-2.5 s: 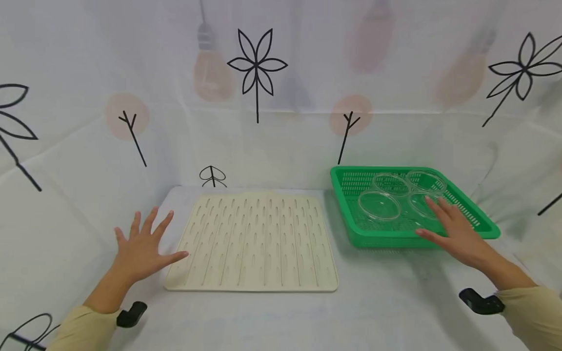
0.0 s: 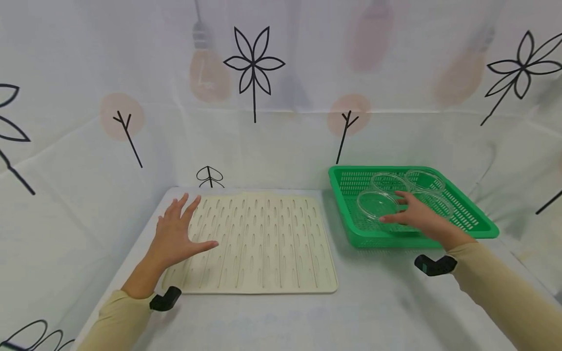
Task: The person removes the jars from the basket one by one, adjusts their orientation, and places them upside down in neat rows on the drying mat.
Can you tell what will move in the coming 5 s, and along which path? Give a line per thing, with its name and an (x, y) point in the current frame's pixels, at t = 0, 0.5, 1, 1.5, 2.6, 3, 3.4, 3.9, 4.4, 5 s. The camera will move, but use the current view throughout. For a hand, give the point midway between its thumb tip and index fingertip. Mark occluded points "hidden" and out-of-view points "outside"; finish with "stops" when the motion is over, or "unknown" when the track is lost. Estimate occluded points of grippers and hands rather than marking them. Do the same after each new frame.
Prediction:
clear plastic jar: (376, 214) (373, 214) (369, 209) (369, 201) (365, 191) (359, 190) (352, 189) (343, 187) (335, 186) (321, 188)
right hand: (396, 205) (390, 206) (384, 199) (383, 187) (373, 170) (361, 169) (350, 171) (338, 174) (327, 178) (311, 184)

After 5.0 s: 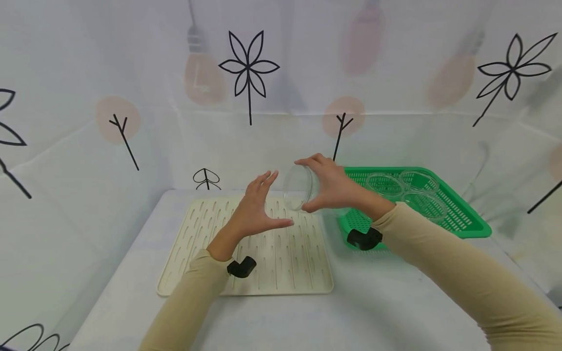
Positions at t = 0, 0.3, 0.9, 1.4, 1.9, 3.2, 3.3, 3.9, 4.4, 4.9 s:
clear plastic jar: (315, 189) (310, 192) (299, 197) (292, 198) (292, 196) (292, 195) (293, 195) (292, 192) stops
left hand: (292, 197) (294, 196) (294, 200) (285, 200) (279, 198) (276, 199) (276, 199) (274, 195) (273, 199) (275, 205)
right hand: (305, 185) (300, 189) (294, 196) (305, 183) (318, 181) (317, 205) (317, 205) (321, 199) (324, 192) (325, 186)

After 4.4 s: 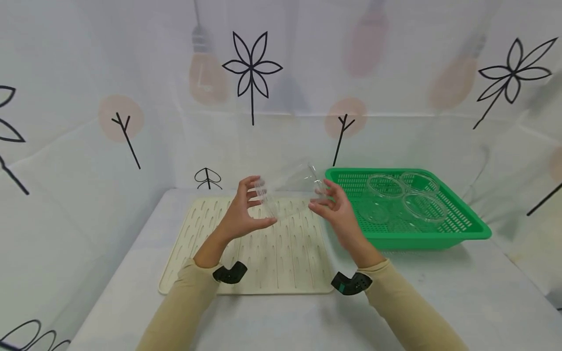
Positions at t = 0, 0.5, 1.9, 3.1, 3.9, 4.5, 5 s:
clear plastic jar: (291, 190) (290, 191) (286, 193) (284, 192) (275, 189) (270, 188) (264, 191)
left hand: (275, 199) (278, 205) (286, 215) (281, 213) (248, 232) (220, 261) (204, 273)
right hand: (326, 192) (327, 186) (309, 189) (303, 186) (296, 184) (288, 184) (283, 187)

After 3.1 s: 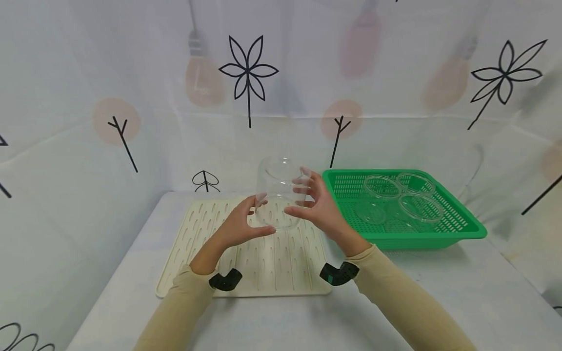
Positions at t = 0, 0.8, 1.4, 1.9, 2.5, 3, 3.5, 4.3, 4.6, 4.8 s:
clear plastic jar: (280, 193) (272, 190) (267, 189) (261, 192) (254, 195) (245, 197) (234, 198) (225, 207) (220, 207) (219, 207)
left hand: (278, 214) (246, 234) (218, 263) (201, 275) (191, 281) stops
right hand: (300, 187) (293, 185) (285, 185) (280, 188) (269, 192) (257, 194) (249, 193) (243, 209) (238, 207) (238, 207)

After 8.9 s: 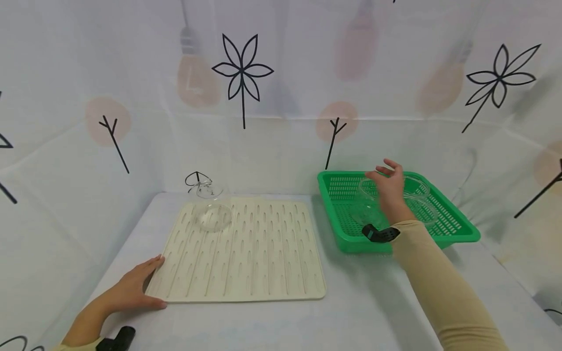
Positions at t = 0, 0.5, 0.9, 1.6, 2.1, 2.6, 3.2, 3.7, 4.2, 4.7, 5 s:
clear plastic jar: (371, 202) (371, 202) (364, 199) (350, 200) (350, 199) (346, 199) (347, 194) (346, 191) (345, 191) (342, 191) (339, 193)
right hand: (386, 165) (402, 170) (396, 172) (377, 188) (366, 195) (362, 191) (363, 184) (360, 179) (356, 178) (350, 180) (346, 181)

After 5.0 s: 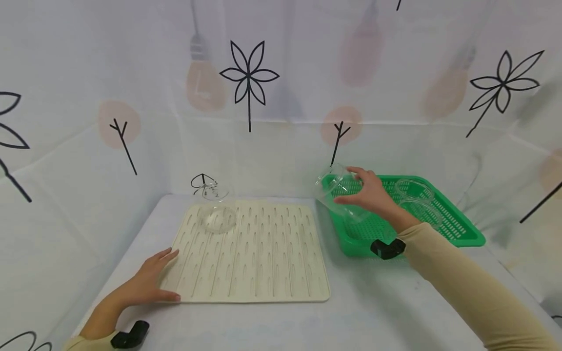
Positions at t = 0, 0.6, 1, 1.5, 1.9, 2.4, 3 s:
clear plastic jar: (342, 195) (334, 193) (323, 195) (311, 199) (305, 202) (297, 207) (287, 212)
left hand: (186, 276) (206, 254) (219, 243) (234, 233) (247, 226) (261, 217) (275, 213)
right hand: (349, 184) (341, 183) (329, 186) (316, 192) (308, 197) (300, 203) (290, 212)

